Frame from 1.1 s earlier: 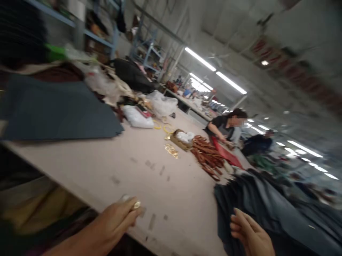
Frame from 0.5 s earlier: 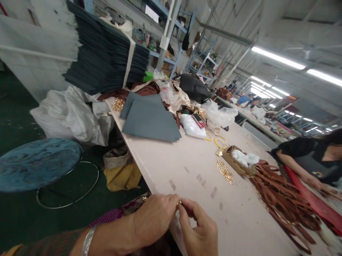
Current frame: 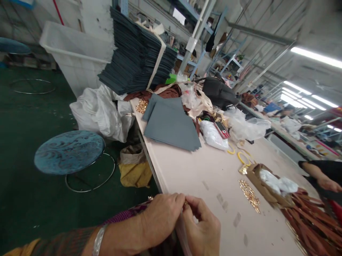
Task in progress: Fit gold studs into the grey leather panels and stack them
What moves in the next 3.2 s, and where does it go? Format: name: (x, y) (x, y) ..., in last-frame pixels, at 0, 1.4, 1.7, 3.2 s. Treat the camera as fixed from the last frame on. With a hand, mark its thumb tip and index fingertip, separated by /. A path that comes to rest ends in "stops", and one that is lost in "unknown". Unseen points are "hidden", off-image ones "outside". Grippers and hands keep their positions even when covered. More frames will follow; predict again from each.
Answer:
grey leather panel: (171, 124) (170, 198) (172, 195) (215, 226)
right hand: (185, 205)/(181, 202) (167, 186)/(166, 189) (164, 187)/(162, 190) (262, 211)/(258, 211)

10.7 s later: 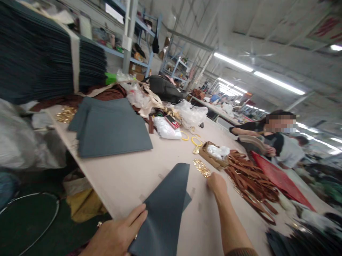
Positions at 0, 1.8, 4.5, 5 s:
grey leather panel: (163, 210) hidden outside outside

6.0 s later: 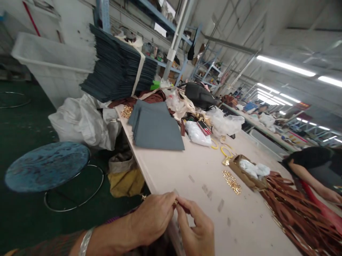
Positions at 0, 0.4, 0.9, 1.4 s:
handful of gold studs: (175, 203) (168, 197) (160, 191) (125, 179)
left hand: (171, 207)/(178, 210) (165, 209)/(170, 208) (160, 196)/(162, 200) (137, 175)/(137, 177)
right hand: (180, 208)/(175, 201) (172, 205)/(168, 199) (168, 188)/(166, 185) (159, 147)/(155, 149)

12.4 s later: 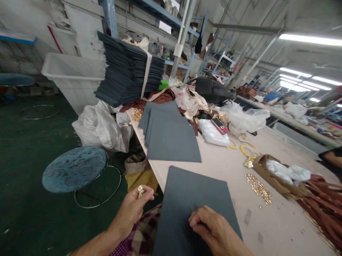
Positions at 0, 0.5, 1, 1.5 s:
grey leather panel: (195, 210) (200, 228) (206, 228) (222, 224)
handful of gold studs: (141, 191) (164, 228) (171, 216) (201, 231)
left hand: (154, 188)/(151, 195) (183, 233)/(187, 224) (189, 229)/(192, 225) (189, 230)/(207, 222)
right hand: (195, 221)/(192, 229) (193, 221)/(192, 226) (194, 220)/(194, 220) unknown

